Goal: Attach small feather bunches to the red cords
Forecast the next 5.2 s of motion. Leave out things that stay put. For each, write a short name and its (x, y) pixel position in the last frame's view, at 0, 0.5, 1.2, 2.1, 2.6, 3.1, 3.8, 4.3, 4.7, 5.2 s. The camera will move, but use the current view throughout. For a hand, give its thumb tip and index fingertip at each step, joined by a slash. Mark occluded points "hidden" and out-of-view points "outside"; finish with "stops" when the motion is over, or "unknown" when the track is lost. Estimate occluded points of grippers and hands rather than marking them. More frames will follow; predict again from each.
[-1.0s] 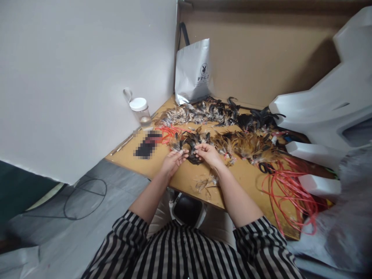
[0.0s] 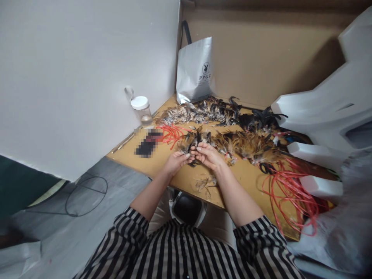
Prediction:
small brown and black feather bunch: (185, 145) (175, 143) (175, 142) (175, 141) (183, 144) (185, 144) (184, 145) (184, 141) stops
brown feather with white base: hidden hidden hidden hidden hidden hidden (226, 176) (227, 170) (227, 169) (229, 157)
left hand: (190, 156)/(191, 154) (181, 149)/(182, 148) (179, 149)/(181, 148) (179, 149)/(181, 148) (187, 152)/(189, 152) (190, 154)/(190, 155) (190, 154)/(190, 156) (190, 150)/(190, 151) stops
right hand: (197, 150)/(198, 147) (209, 148)/(210, 147) (198, 145)/(196, 142) (189, 150)/(188, 150) (195, 149)/(195, 150) (193, 149)/(193, 150) (214, 145)/(214, 148) (223, 175)/(229, 178) (227, 174)/(228, 177) (235, 166)/(230, 163)

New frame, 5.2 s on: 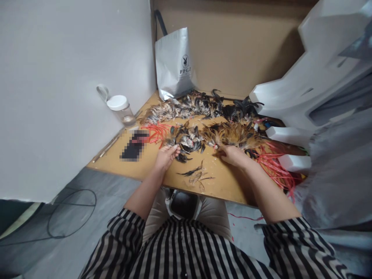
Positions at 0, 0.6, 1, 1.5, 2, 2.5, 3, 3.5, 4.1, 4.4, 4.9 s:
small brown and black feather bunch: (172, 138) (168, 137) (166, 137) (167, 135) (170, 136) (171, 136) (173, 136) (174, 137) (169, 136) (165, 136) (161, 135)
brown feather with white base: (217, 149) (192, 143) hidden hidden hidden hidden hidden hidden hidden hidden hidden
left hand: (178, 147)/(179, 146) (175, 145)/(175, 144) (173, 144)/(174, 142) (174, 141)/(175, 140) (176, 143)/(178, 141) (176, 143)/(178, 141) (179, 144)/(181, 144) (180, 145)/(180, 146) (174, 143)/(174, 143) (172, 143)/(172, 143) (167, 141)/(167, 139)
right hand: (223, 156)/(219, 154) (191, 141)/(193, 143) (191, 133)/(192, 132) (188, 146)/(189, 147) (188, 140)/(191, 141) (190, 136)/(191, 135) (183, 142)/(184, 143) (182, 142)/(183, 141) (182, 144)/(182, 141) (180, 145)/(178, 142) (186, 140)/(184, 140)

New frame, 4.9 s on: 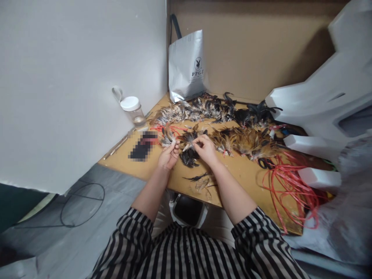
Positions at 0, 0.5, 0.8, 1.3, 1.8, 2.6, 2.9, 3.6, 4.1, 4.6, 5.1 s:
small brown and black feather bunch: (170, 137) (172, 137) (172, 137) (180, 139) (177, 139) (183, 138) (183, 139) (185, 140) (185, 141) stops
left hand: (175, 144)/(176, 141) (178, 144)/(179, 142) (179, 144)/(180, 141) (185, 147)/(185, 146) (183, 147)/(183, 146) (187, 149)/(188, 147) (187, 149)/(188, 151) (189, 150)/(190, 152) (191, 153)/(191, 157) stops
right hand: (195, 144)/(193, 144) (191, 145)/(191, 143) (193, 143)/(191, 144) (195, 141)/(194, 142) (193, 142)/(192, 139) (191, 145)/(194, 147) (190, 145)/(192, 146) (189, 146)/(190, 149) (189, 151)/(191, 152) stops

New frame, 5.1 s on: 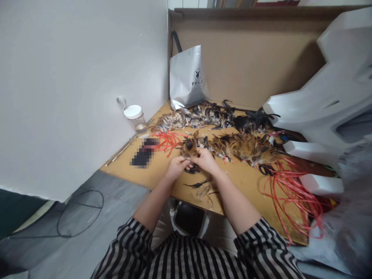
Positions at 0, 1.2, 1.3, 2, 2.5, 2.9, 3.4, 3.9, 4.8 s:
small brown and black feather bunch: (188, 148) (174, 144) (174, 144) (177, 144) (182, 147) (183, 147) (183, 147) (174, 144) (173, 144)
left hand: (192, 161)/(192, 163) (179, 151)/(181, 150) (179, 151)/(181, 150) (183, 153)/(185, 152) (186, 156)/(187, 155) (187, 156)/(186, 158) (187, 157)/(188, 157) (180, 153)/(180, 153) (179, 152)/(178, 151)
right hand: (189, 158)/(190, 159) (194, 156)/(194, 158) (193, 158)/(194, 160) (195, 148)/(195, 150) (190, 152)/(189, 152) (189, 152)/(189, 153) (187, 154)/(189, 155) (191, 150)/(191, 149) (197, 156)/(197, 158)

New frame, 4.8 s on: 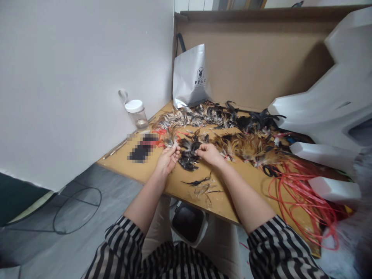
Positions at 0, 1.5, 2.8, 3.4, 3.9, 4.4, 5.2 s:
small brown and black feather bunch: (171, 139) (173, 139) (184, 141) (185, 142) (178, 141) stops
left hand: (177, 147)/(177, 146) (179, 148)/(180, 146) (184, 152)/(186, 152) (187, 152)/(188, 154) (183, 149)/(183, 151) stops
right hand: (196, 152)/(197, 155) (197, 144)/(200, 146) (191, 150)/(194, 151) (188, 149)/(191, 151) (197, 145)/(196, 144) (207, 149)/(204, 147) (205, 145)/(208, 148)

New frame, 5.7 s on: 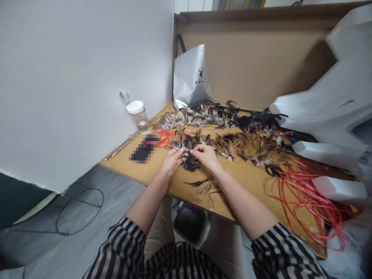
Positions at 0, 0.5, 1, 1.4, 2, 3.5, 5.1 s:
small brown and black feather bunch: (180, 141) (180, 141) (182, 141) (182, 141) (182, 141) (190, 144) (154, 139)
left hand: (184, 150)/(186, 149) (184, 150)/(184, 151) (186, 151)/(185, 154) (185, 151)/(183, 156) (186, 151)/(188, 151) (192, 156)/(192, 159) (163, 149)/(165, 149)
right hand: (190, 151)/(194, 154) (188, 156)/(189, 160) (188, 153)/(191, 157) (187, 153)/(191, 156) (190, 148)/(191, 151) (189, 156)/(193, 158) (192, 142)/(191, 144)

